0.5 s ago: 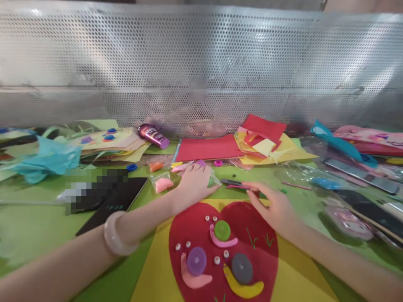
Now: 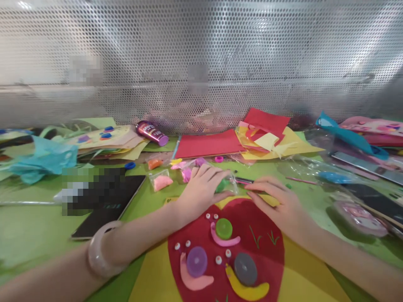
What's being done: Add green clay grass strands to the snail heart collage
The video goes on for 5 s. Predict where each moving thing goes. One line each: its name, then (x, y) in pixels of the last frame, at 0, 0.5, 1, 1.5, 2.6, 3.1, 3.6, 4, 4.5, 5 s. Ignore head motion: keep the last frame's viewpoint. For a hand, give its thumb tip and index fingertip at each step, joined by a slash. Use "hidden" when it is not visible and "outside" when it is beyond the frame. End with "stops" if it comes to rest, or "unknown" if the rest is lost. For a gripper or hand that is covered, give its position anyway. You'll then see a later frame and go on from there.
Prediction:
small bag of green clay: (224, 184) (240, 204) (240, 204) (237, 197) (207, 174) stops
left hand: (229, 187)/(227, 172) (244, 211)/(244, 191) (246, 212)/(245, 191) (240, 202)/(238, 185) (211, 193)/(218, 177) (211, 193)/(217, 177) (211, 193)/(217, 177) (211, 194)/(217, 178) (209, 193)/(216, 178) (208, 192)/(216, 177)
right hand: (253, 192)/(245, 190) (251, 198)/(245, 204) (253, 200)/(247, 203) (255, 194)/(252, 196) (265, 204)/(246, 203) (275, 209)/(242, 198) (275, 210)/(240, 195) (274, 206)/(243, 197) (277, 208)/(246, 202) (275, 208)/(240, 198)

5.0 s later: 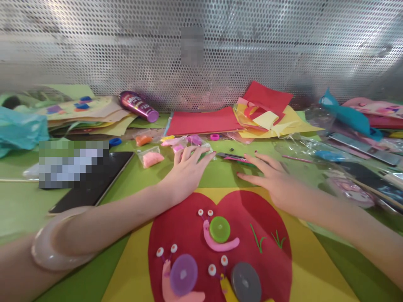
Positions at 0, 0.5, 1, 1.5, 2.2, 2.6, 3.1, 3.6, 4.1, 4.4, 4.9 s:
right hand: (270, 184)/(236, 175) (279, 183)/(243, 179) (274, 188)/(235, 178) (276, 190)/(237, 181) (279, 189)/(245, 183) (277, 183)/(246, 178) (271, 188)/(244, 183) (270, 191)/(241, 183) (266, 182)/(243, 177) (259, 170)/(246, 170) (272, 189)/(241, 183)

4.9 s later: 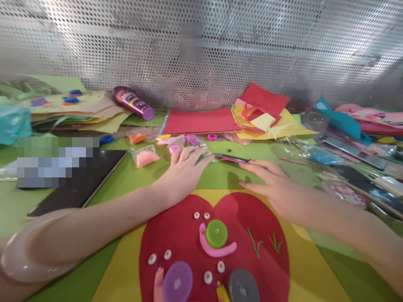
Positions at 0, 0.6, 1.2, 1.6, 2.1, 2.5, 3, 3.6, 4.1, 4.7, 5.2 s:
right hand: (269, 191)/(238, 185) (270, 194)/(230, 176) (267, 187)/(226, 169) (272, 194)/(233, 178) (264, 187)/(228, 170) (270, 192)/(232, 179) (267, 191)/(228, 182) (261, 190)/(224, 177) (260, 189)/(225, 175) (243, 176)/(230, 172) (246, 167)/(245, 160)

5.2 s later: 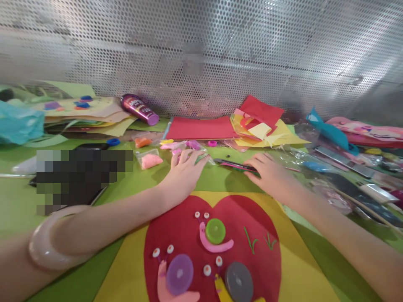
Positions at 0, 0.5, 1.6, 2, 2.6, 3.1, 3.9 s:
pink plastic sculpting tool: (241, 167) (243, 168) (245, 176) (244, 179) (240, 188) (239, 183) (238, 173)
left hand: (203, 173)/(207, 158) (203, 175)/(207, 159) (209, 179)/(220, 171) stops
right hand: (243, 172)/(242, 165) (242, 169)/(243, 164) (247, 171)/(247, 178) (248, 175)/(246, 183) (247, 186)/(245, 194) (244, 182)/(243, 189) (239, 171)/(235, 173)

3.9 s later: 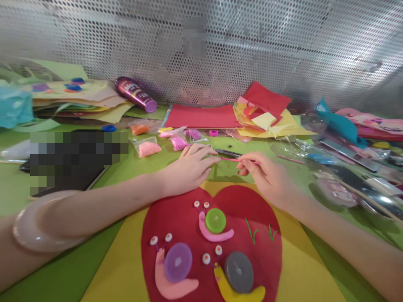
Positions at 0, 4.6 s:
pink plastic sculpting tool: (244, 161) (280, 271)
right hand: (242, 161)/(238, 163) (280, 249)/(279, 278)

